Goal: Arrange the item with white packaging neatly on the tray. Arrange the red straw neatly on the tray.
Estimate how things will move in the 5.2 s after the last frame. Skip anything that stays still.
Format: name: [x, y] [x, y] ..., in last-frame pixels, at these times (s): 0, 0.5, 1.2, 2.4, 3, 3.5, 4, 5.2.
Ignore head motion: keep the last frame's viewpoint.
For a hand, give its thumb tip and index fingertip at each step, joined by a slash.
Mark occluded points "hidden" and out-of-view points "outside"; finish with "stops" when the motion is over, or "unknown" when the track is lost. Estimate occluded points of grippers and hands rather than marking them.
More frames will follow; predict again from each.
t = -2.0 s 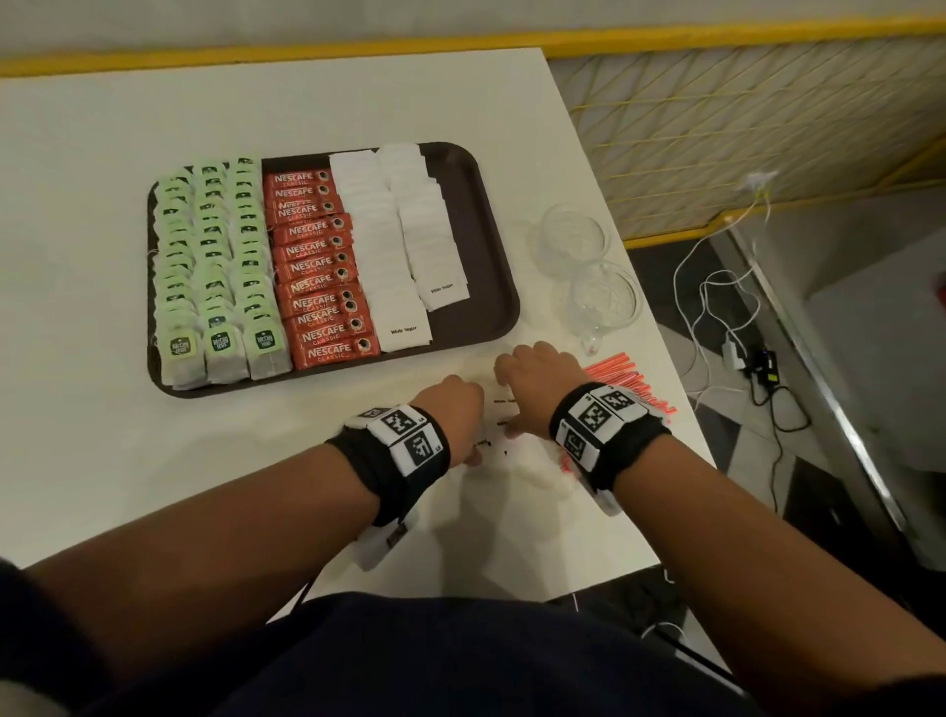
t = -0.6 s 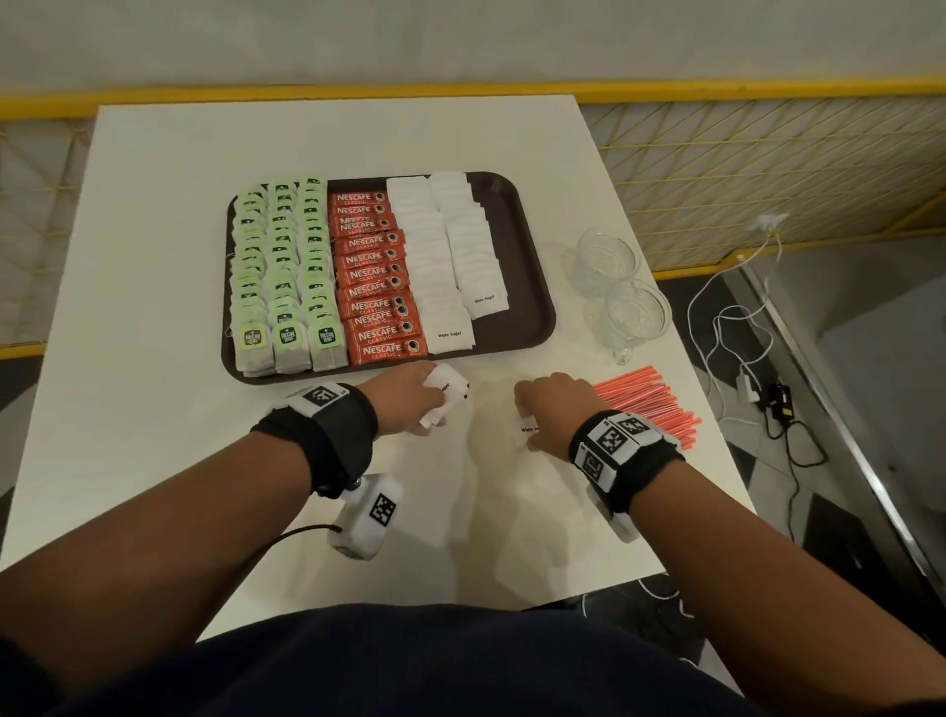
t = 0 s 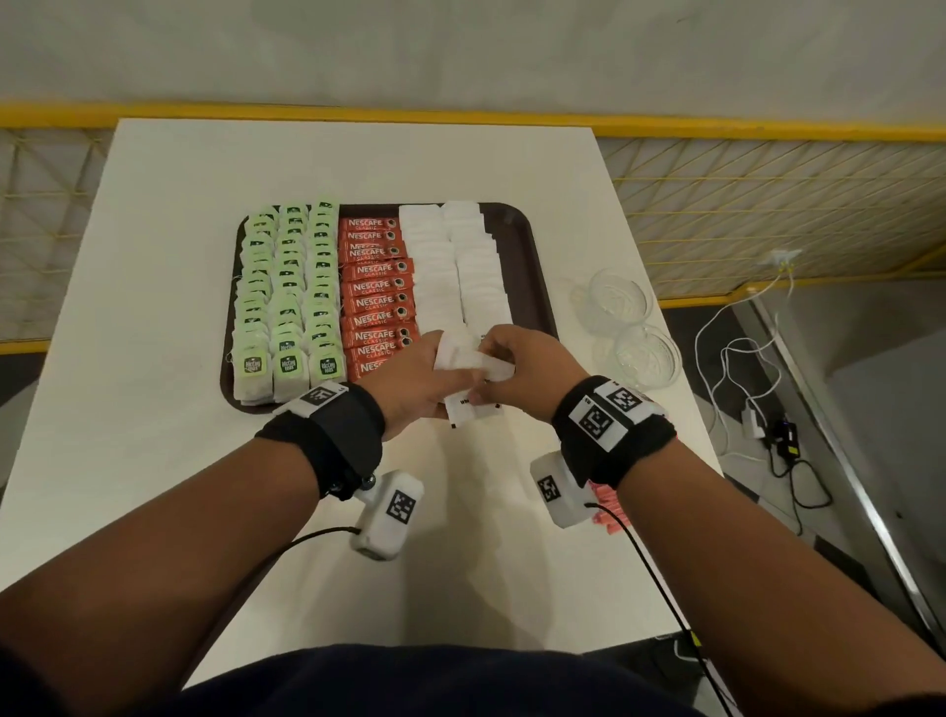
white sugar packets: [466, 373] [449, 330] [439, 329] [461, 351] [449, 338] [484, 345] [498, 364] [501, 362]
left hand: [489, 372]/[485, 347] [455, 343]/[447, 306] [442, 336]/[434, 303] [467, 354]/[464, 339] [441, 327]/[439, 317] [483, 343]/[477, 327] [434, 336]/[433, 327] [627, 457]/[621, 457]
right hand: [470, 398]/[485, 367] [505, 326]/[506, 328] [499, 325]/[518, 320] [481, 346]/[487, 339] [517, 361]/[527, 362] [495, 347]/[502, 347] [504, 362]/[520, 360] [678, 511]/[662, 474]

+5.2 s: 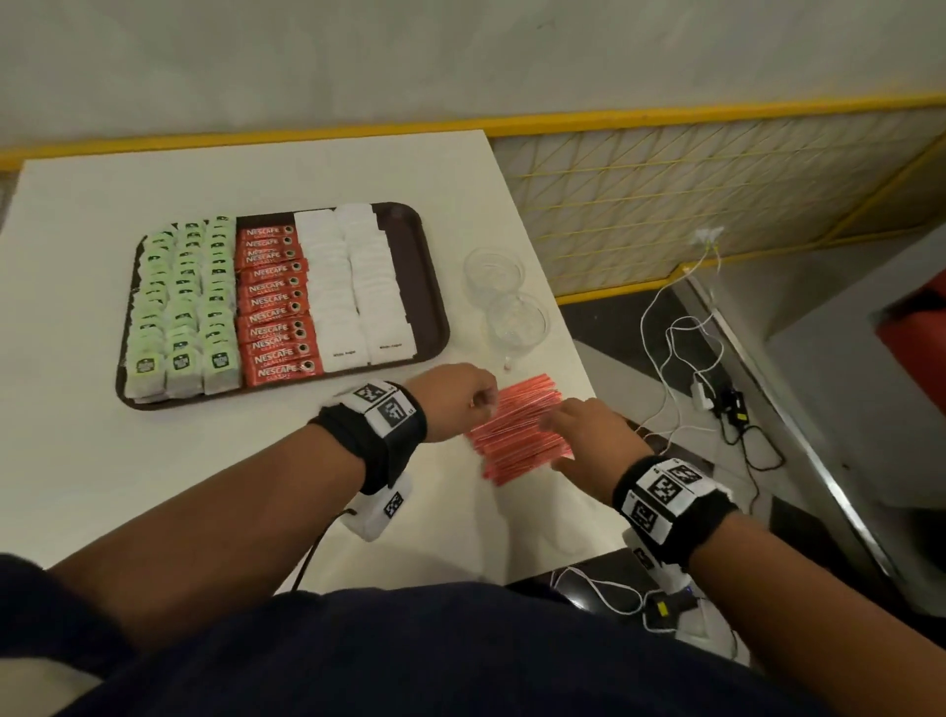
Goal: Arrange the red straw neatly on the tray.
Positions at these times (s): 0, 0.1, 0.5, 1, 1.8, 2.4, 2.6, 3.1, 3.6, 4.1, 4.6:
bundle of red straws: [523, 448] [525, 450] [542, 444] [540, 442] [534, 448] [540, 456] [539, 432] [438, 228] [335, 150] [309, 167] [269, 164]
left hand: [493, 408]/[491, 411] [504, 426]/[500, 423] [532, 465]/[523, 421] [522, 458]/[520, 437] [520, 458]/[518, 440] [517, 461]/[519, 451] [535, 442]/[529, 431] [440, 278]/[432, 281] [327, 210]/[338, 262] [278, 148]/[349, 201] [264, 170]/[291, 203]
right hand: [551, 456]/[536, 425] [551, 461]/[534, 422] [556, 449]/[543, 426] [561, 446]/[545, 437] [542, 462]/[539, 442] [555, 468]/[539, 445] [555, 444]/[536, 423] [465, 192]/[481, 197] [301, 149]/[334, 178] [261, 147]/[290, 170] [262, 3]/outside

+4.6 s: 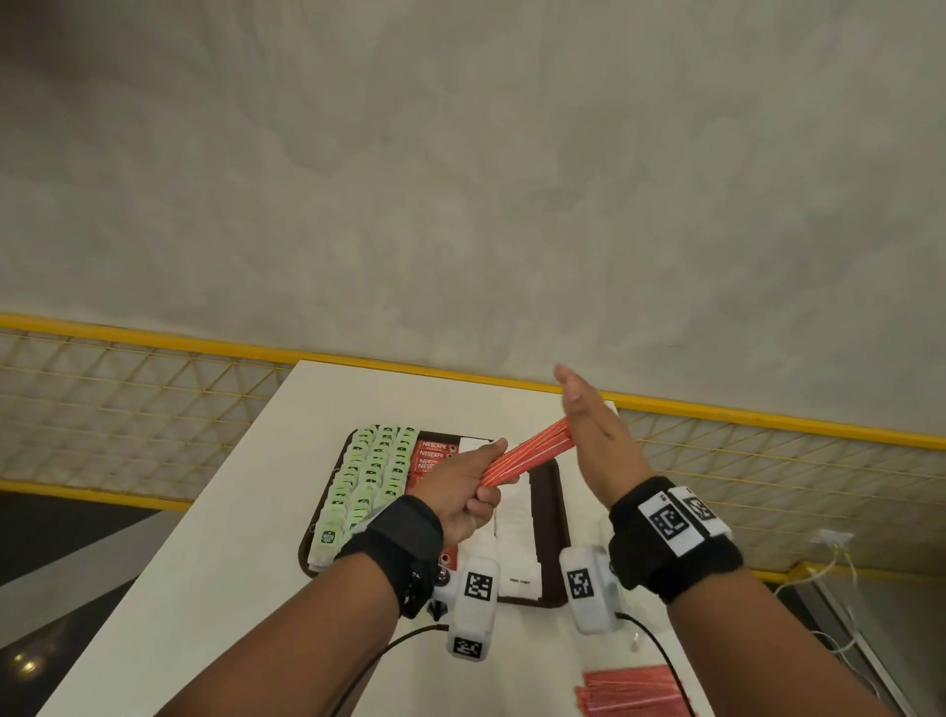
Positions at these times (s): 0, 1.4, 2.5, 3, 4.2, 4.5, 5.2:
bundle of red straws: [529, 452] [526, 472] [551, 496] [556, 546] [546, 552] stops
left hand: [505, 442]/[512, 464] [506, 441]/[523, 476] [512, 486]/[532, 528] [458, 585]/[460, 579] [456, 590]/[455, 584] [496, 588]/[487, 579] outside/[613, 675]
right hand: [570, 388]/[554, 365] [523, 439]/[537, 455] [536, 481]/[541, 490] [541, 532]/[555, 531] [551, 543]/[563, 554] [595, 644]/[594, 632] outside/[648, 680]

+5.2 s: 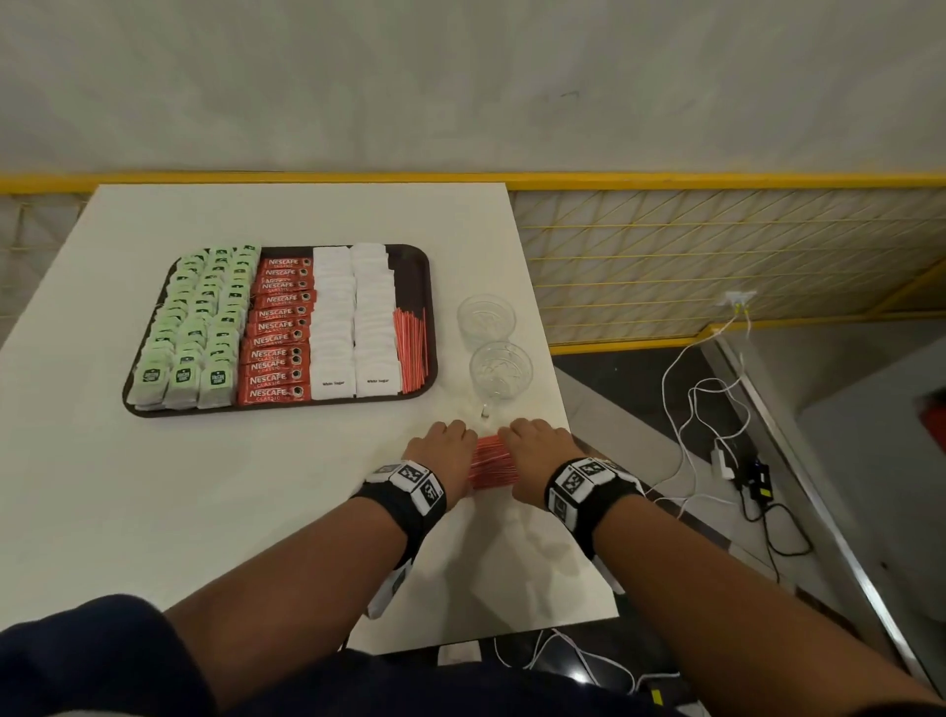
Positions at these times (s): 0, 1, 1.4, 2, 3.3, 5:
bundle of red straws: [492, 461] [499, 475] [499, 484] [503, 462] [150, 262] [401, 267]
left hand: [472, 482]/[469, 442] [466, 469]/[477, 454] [472, 482]/[476, 466] [475, 470]/[475, 455] [157, 242]/[202, 251] [323, 398]/[318, 395]
right hand: [516, 486]/[503, 440] [507, 489]/[511, 467] [506, 490]/[508, 471] [515, 467]/[512, 455] [112, 250]/[146, 266] [404, 289]/[415, 293]

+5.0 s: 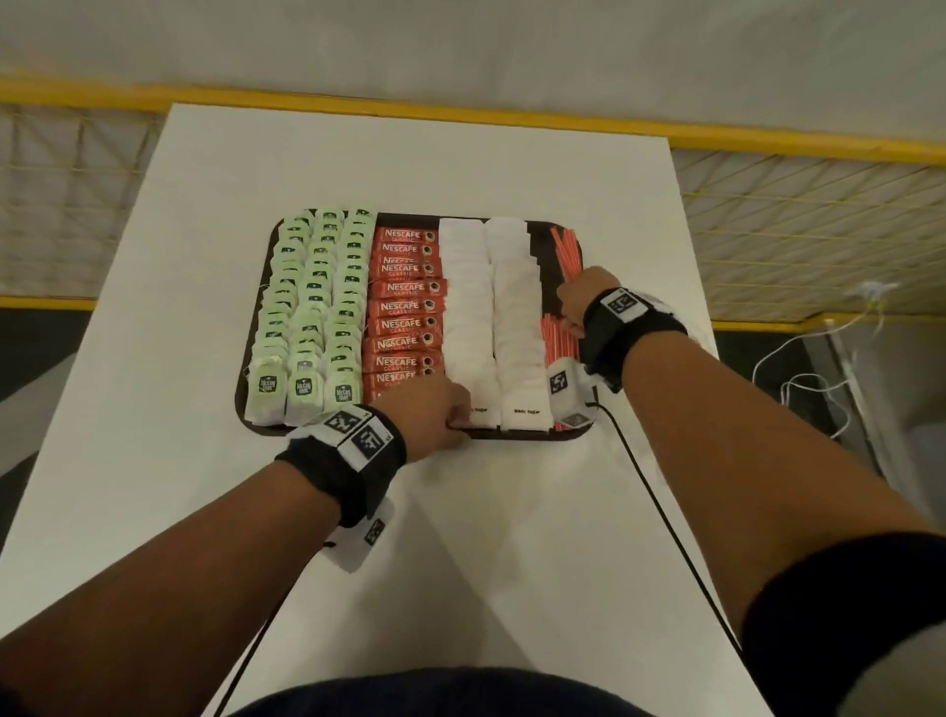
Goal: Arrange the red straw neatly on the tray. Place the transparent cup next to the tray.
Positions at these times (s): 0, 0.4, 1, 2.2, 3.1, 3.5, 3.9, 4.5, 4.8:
bundle of red straws: [569, 271] [553, 270] [550, 276] [409, 250] stops
brown tray with sachets: [417, 322] [417, 322] [417, 322] [420, 326] [300, 301] [286, 305] [277, 303] [264, 302] [264, 302]
left hand: [467, 433]/[459, 425] [463, 434]/[468, 421] [457, 433]/[465, 425] [237, 384]/[234, 365] [127, 409]/[96, 385] [107, 412]/[84, 385] [44, 369]/[36, 349] [538, 323]/[530, 292] [625, 378]/[613, 315]
right hand: [558, 292]/[563, 292] [557, 276]/[567, 276] [563, 270]/[570, 277] [573, 411]/[586, 403] [456, 373]/[462, 366] [436, 376]/[447, 362] [435, 363]/[452, 344] [698, 365]/[723, 333] [751, 443]/[786, 415]

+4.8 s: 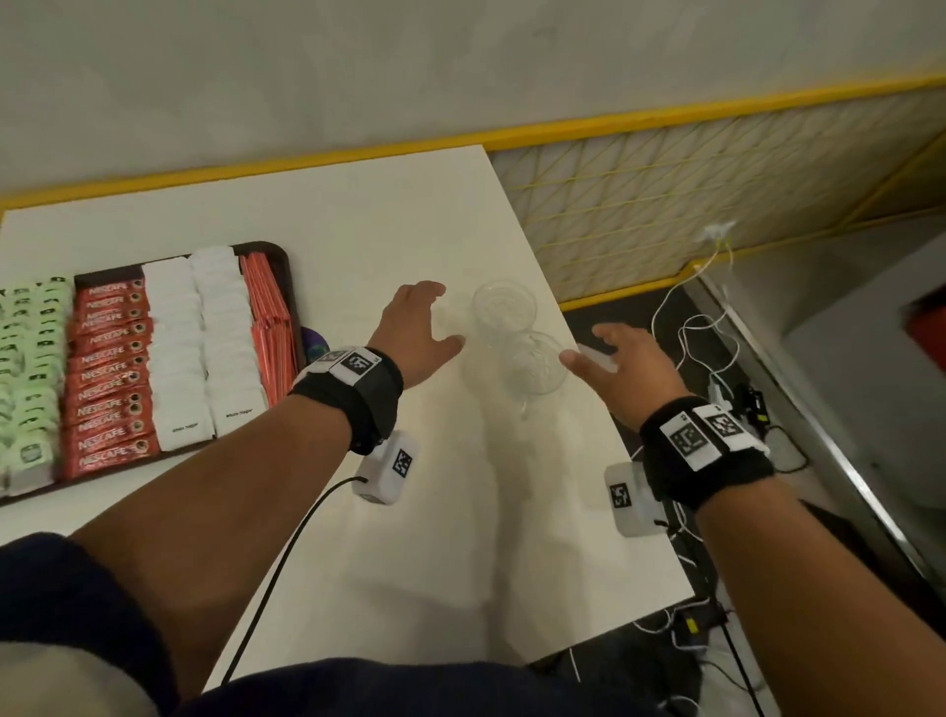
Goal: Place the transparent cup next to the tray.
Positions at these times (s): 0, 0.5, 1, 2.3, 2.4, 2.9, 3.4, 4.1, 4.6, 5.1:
transparent glass cup: [503, 310] [503, 310] [478, 313] [208, 352] [215, 348] [240, 327] [250, 331] [319, 323] [330, 335] [327, 334]
transparent glass cup: [532, 365] [532, 365] [528, 361] [334, 308] [331, 302] [319, 279] [310, 271] [292, 269] stops
left hand: [461, 338]/[440, 290] [495, 345]/[495, 265] [486, 347]/[460, 288] [226, 385]/[175, 325] [232, 379]/[184, 320] [253, 361]/[213, 300] [260, 363]/[223, 303] [329, 359]/[290, 296] [336, 367]/[295, 307] [228, 270]/[254, 285]
right hand: [560, 357]/[593, 331] [514, 409]/[558, 387] [552, 391]/[553, 401] [363, 323]/[375, 330] [360, 317]/[371, 322] [353, 287]/[356, 280] [346, 273]/[345, 267] [360, 303]/[358, 319] [371, 331]/[365, 331] [370, 284]/[375, 289]

